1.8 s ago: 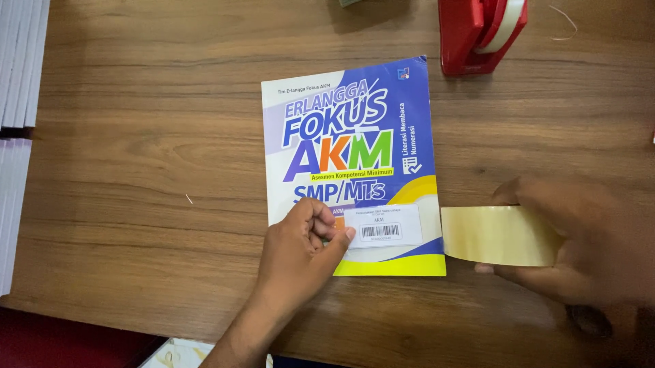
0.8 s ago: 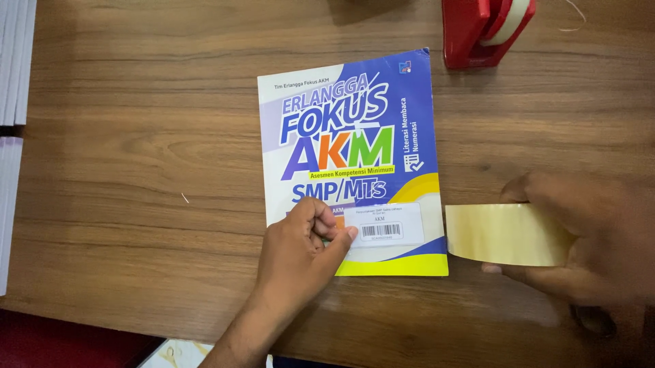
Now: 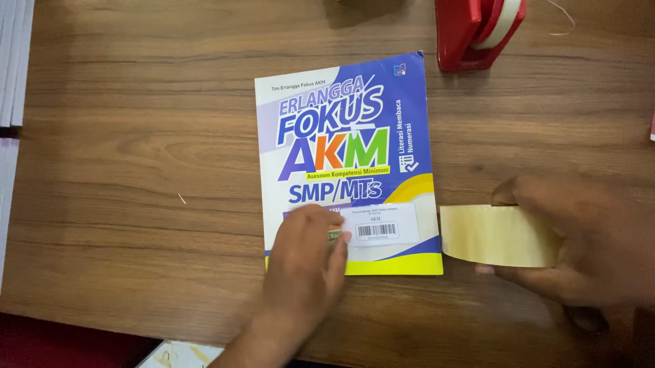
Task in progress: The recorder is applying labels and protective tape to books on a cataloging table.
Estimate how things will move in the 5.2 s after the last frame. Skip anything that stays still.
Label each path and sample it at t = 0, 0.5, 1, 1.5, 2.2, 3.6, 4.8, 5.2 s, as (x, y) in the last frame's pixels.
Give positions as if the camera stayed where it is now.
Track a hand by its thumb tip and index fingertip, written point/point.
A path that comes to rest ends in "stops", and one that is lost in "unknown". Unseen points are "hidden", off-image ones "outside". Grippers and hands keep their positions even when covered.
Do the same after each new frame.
Erlangga Fokus AKM book: (346, 167) (346, 167) (346, 167) (353, 165) (352, 161) (346, 202) stops
roll of clear packing tape: (500, 236) (494, 235) (486, 228) (507, 219) (513, 199) (518, 167) stops
black-handled scissors: hidden hidden hidden (580, 263) (590, 258) (501, 261) (484, 243) (483, 243)
left hand: (343, 237)/(341, 222) (436, 321)/(395, 210) (460, 316)/(405, 206) (430, 238)/(441, 180) (466, 207)/(456, 180) (469, 185)/(467, 172) stops
right hand: (498, 277)/(496, 209) (493, 276)/(494, 206) (471, 285)/(487, 189) (501, 285)/(536, 154) (600, 298)/(619, 275) (494, 306)/(533, 291) (478, 289)/(519, 267) (479, 290)/(519, 273)

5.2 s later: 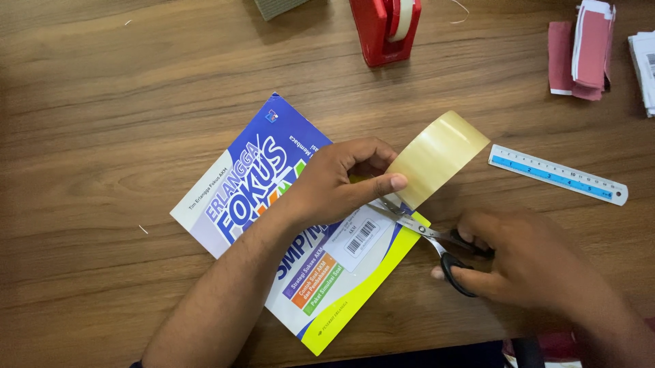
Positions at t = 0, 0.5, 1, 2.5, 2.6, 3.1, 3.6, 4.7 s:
Erlangga Fokus AKM book: (298, 222) (298, 222) (298, 222) (298, 222) (298, 222) (298, 222) (292, 214) (312, 186)
roll of clear packing tape: (438, 158) (439, 158) (421, 135) (456, 106) stops
black-handled scissors: (433, 235) (436, 237) (464, 231) (474, 96) stops
left hand: (401, 185)/(399, 172) (401, 184)/(401, 173) (389, 166)/(391, 148) (319, 176)/(280, 128) (318, 173)/(281, 127) (313, 175)/(282, 133) (318, 175)/(289, 129) (454, 134)/(441, 73)
right hand: (441, 280)/(472, 257) (445, 274)/(473, 262) (477, 267)/(494, 249) (402, 200)/(421, 132) (360, 232)/(391, 140) (379, 183)/(375, 170) (352, 279)/(348, 203) (628, 72)/(623, 48)

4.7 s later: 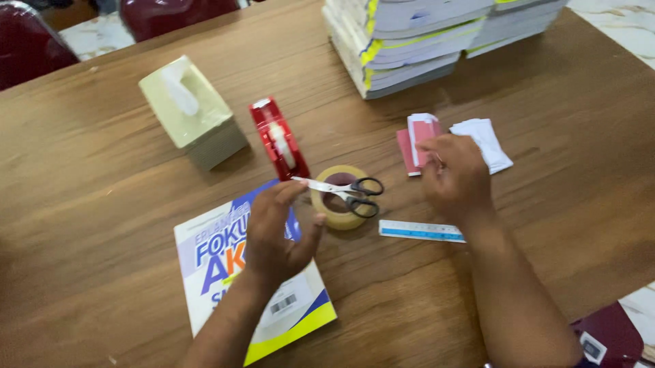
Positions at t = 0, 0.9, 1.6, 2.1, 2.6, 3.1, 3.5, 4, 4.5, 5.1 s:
black-handled scissors: (342, 191) (342, 191) (354, 193) (365, 187) (297, 233) (308, 219) (308, 221) (301, 238) (270, 318) (266, 324)
pink label strip: (427, 136) (300, 241) (241, 291) (238, 283) (265, 288) (256, 280) (251, 297) (248, 305) (192, 311) (200, 313)
left hand: (325, 216)/(307, 183) (297, 258)/(303, 251) (238, 278)/(242, 266) (243, 286)/(246, 279) (267, 294)/(268, 289) (273, 302)/(266, 267) (215, 349)/(235, 253) (274, 294)/(274, 289) (218, 298)/(226, 286) (231, 303)/(232, 293)
right hand: (433, 160)/(420, 149) (324, 263)/(321, 261) (378, 202)/(373, 186) (391, 205)/(392, 191) (286, 274)/(294, 253) (294, 260)/(296, 247) (293, 264)/(295, 253) (284, 277)/(290, 261) (263, 362)/(273, 321) (259, 359)/(268, 335)

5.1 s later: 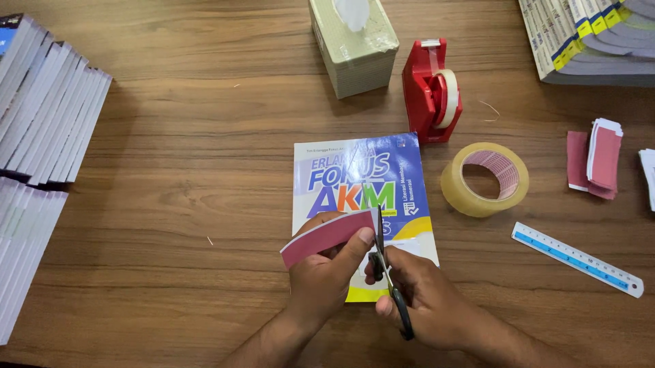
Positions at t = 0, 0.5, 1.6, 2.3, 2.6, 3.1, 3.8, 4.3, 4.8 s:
black-handled scissors: (387, 272) (387, 270) (383, 261) (440, 220) (441, 214) (396, 266) (385, 268) (384, 266) (383, 262)
pink label strip: (329, 235) (331, 237) (328, 236) (360, 231) (369, 215) (336, 194) (349, 202) (352, 203) (347, 198)
left hand: (364, 237)/(362, 228) (368, 237)/(366, 230) (364, 235)/(362, 231) (385, 256)/(382, 261) (383, 250)/(386, 246) (351, 226)/(352, 215) (358, 232)/(355, 225) stops
right hand: (373, 301)/(371, 282) (377, 297)/(371, 281) (371, 296)/(380, 290) (401, 254)/(403, 242) (401, 248)/(403, 238) (377, 289)/(378, 268) (379, 301)/(368, 283) (377, 298)/(369, 282) (372, 297)/(375, 287)

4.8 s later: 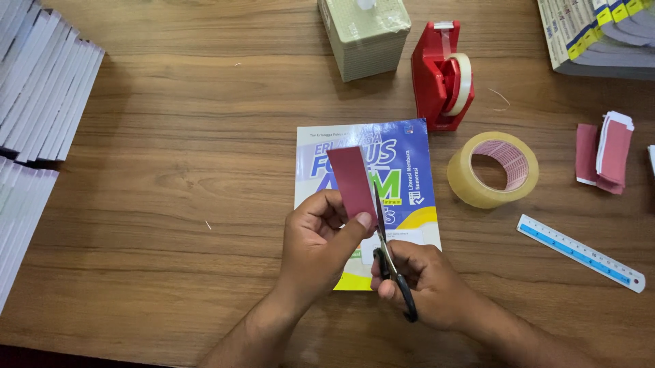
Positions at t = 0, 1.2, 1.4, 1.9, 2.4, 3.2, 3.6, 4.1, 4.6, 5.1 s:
pink label strip: (353, 187) (343, 188) (358, 197) (358, 200) (358, 204) (350, 205) (365, 221) (363, 220) (356, 221) (356, 228)
left hand: (363, 222)/(362, 212) (356, 213)/(355, 217) (367, 222)/(361, 229) (361, 214)/(360, 217) (361, 214)/(355, 225) (352, 208)/(353, 213) (367, 219)/(360, 228) (364, 219)/(358, 226) (353, 210)/(355, 209) (353, 208)/(352, 218)
right hand: (376, 289)/(378, 278) (371, 290)/(386, 288) (374, 288)/(382, 279) (375, 287)/(380, 282) (374, 288)/(381, 283) (371, 289)/(386, 286) (374, 288)/(375, 277) (373, 284)/(384, 281) (371, 286)/(384, 284) (368, 289)/(389, 287)

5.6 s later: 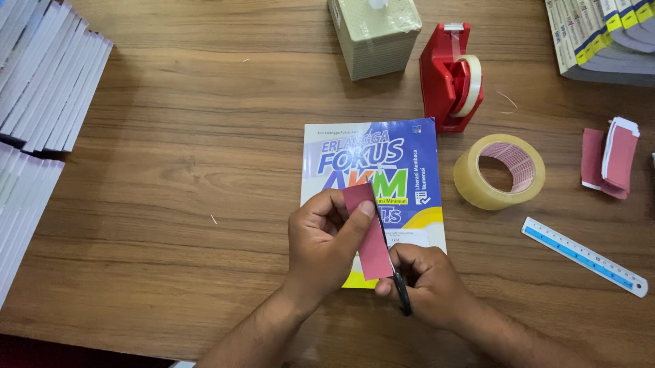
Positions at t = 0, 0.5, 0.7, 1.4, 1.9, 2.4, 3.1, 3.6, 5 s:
Erlangga Fokus AKM book: (372, 201) (372, 201) (372, 201) (372, 201) (386, 205) (370, 216) (377, 223) (390, 223) (390, 223)
black-handled scissors: (389, 254) (390, 253) (390, 251) (465, 178) (546, 132) (529, 131) (546, 139) stops
pink label strip: (368, 230) (369, 230) (369, 228) (337, 201) (340, 208) (363, 258) (385, 275) (405, 264) (402, 284)
blue and silver ruler: (584, 257) (584, 257) (584, 257) (584, 257) (584, 257) (584, 257) (584, 257) (594, 248) (476, 297)
left hand: (365, 211)/(364, 217) (366, 211)/(363, 221) (367, 211)/(358, 225) (340, 195)/(339, 183) (336, 203)/(339, 169) (359, 250)/(328, 217) (382, 294)/(383, 261) (406, 285)/(398, 252) (402, 302)/(399, 271)
right hand: (375, 288)/(391, 285) (375, 285)/(390, 286) (376, 283)/(393, 286) (471, 224)/(473, 198) (562, 153)/(567, 146) (541, 159)/(545, 147) (408, 246)/(407, 196) (594, 248)/(595, 229) (479, 308)/(478, 292)

